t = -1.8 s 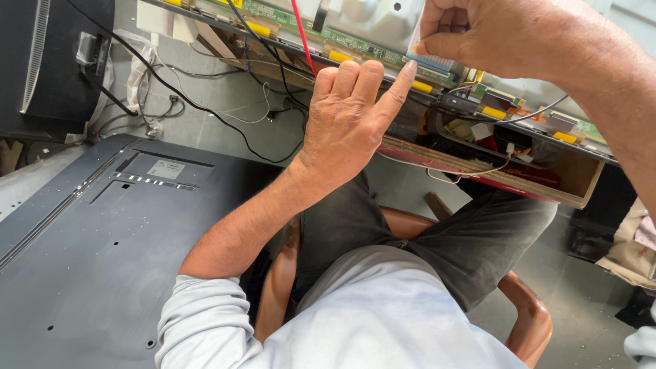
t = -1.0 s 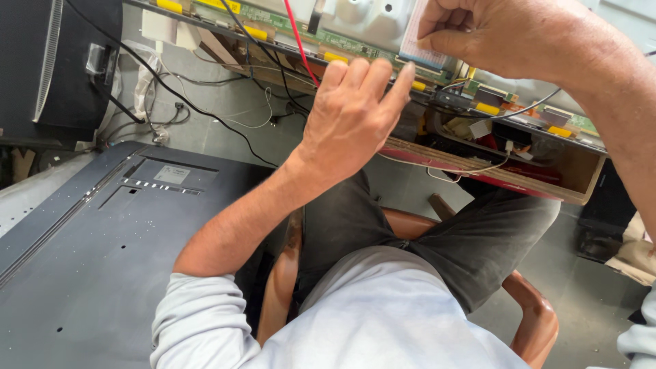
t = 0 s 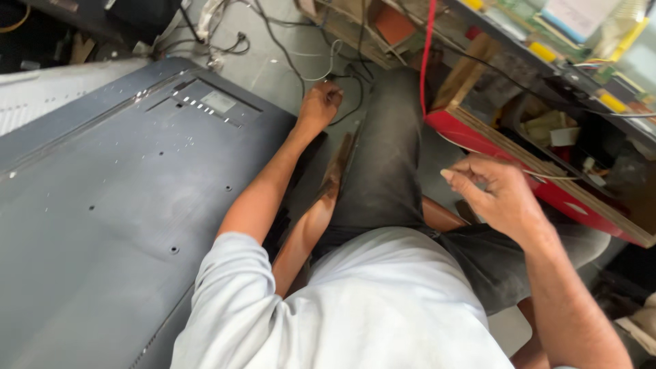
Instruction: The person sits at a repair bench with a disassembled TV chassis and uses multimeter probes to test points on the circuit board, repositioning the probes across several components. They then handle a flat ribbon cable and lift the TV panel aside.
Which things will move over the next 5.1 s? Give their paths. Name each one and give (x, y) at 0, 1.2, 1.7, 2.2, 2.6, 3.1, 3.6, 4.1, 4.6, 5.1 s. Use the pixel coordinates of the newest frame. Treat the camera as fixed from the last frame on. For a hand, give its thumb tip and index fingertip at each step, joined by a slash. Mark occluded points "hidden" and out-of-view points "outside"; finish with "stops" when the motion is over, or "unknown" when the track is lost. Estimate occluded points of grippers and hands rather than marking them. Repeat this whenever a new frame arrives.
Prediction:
black power cord with plug: (304, 87) (245, 99) (192, 99) (171, 48) (289, 59) outside outside outside outside outside
left hand: (344, 90)/(342, 87) (209, 89)/(221, 95) (47, 72)/(86, 80) (153, 83)/(157, 85) (295, 0)/(314, 7) outside outside outside outside outside
right hand: (449, 178)/(451, 177) (319, 139)/(317, 121) (284, 164)/(279, 165) (314, 111)/(287, 91) (304, 154)/(297, 148) (318, 129)/(299, 111) (330, 120)/(321, 106) (331, 117)/(325, 107) (331, 112)/(325, 103) (347, 115)/(340, 104)

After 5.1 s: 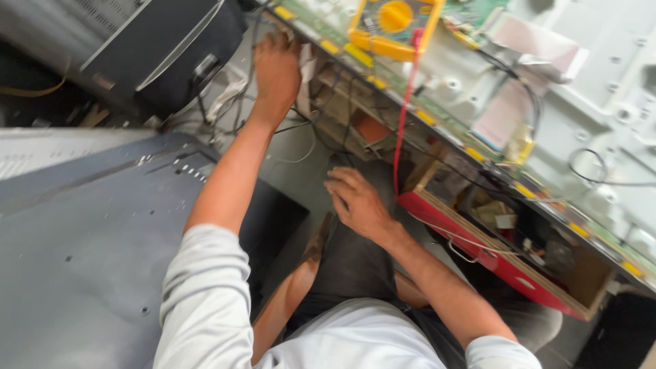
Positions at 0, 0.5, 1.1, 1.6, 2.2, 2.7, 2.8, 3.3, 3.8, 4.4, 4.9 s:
yellow digital multimeter: (395, 23) (395, 23) (373, 91) (414, 292) (467, 234) (466, 209) (470, 211) (474, 214) (466, 210) stops
black multimeter probe: hidden outside hidden hidden hidden hidden outside (611, 269) (567, 298) hidden hidden
opened TV panel with metal chassis: (554, 92) (554, 92) (554, 92) (554, 92) (554, 92) (554, 92) (554, 92) (554, 92) (554, 92) (554, 92) (554, 167)
left hand: (296, 50)/(301, 29) (373, 47)/(337, 16) (361, 121)/(333, 92) (382, 284)/(384, 275) (463, 233)/(462, 204) (457, 190)/(460, 176) (459, 193)/(464, 179) (458, 212)/(469, 194) (413, 181)/(419, 160) (382, 115)/(413, 85) (383, 105)/(412, 84)
right hand: (333, 191)/(328, 182) (394, 64)/(438, 30) (388, 126)/(411, 91) (461, 319)/(448, 283) (475, 258)/(487, 242) outside outside (623, 277)/(617, 274) (558, 300)/(569, 295) (618, 297)/outside (626, 295)/outside

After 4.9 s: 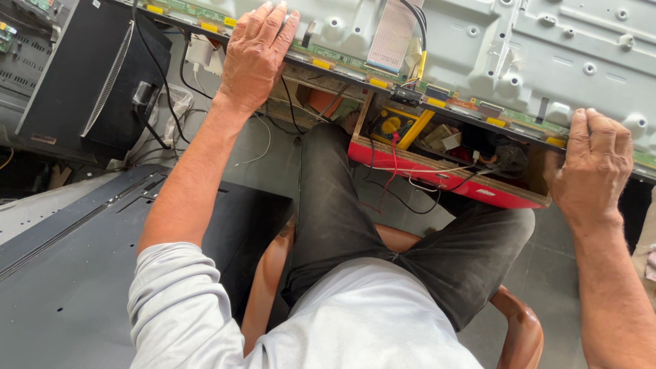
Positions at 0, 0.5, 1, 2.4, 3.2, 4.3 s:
opened TV panel with metal chassis: (451, 49) (447, 51) (448, 50) (443, 31) (448, 67) (434, 81)
left hand: (280, 48)/(292, 15) (282, 47)/(290, 14) (282, 48)/(293, 14) (264, 117)/(270, 78) (274, 66)/(281, 37) (301, 57)/(320, 30)
right hand: (562, 150)/(581, 122) (552, 149)/(576, 115) (537, 149)/(561, 107) (514, 200)/(539, 158) (555, 171)/(583, 135) (508, 121)/(529, 67)

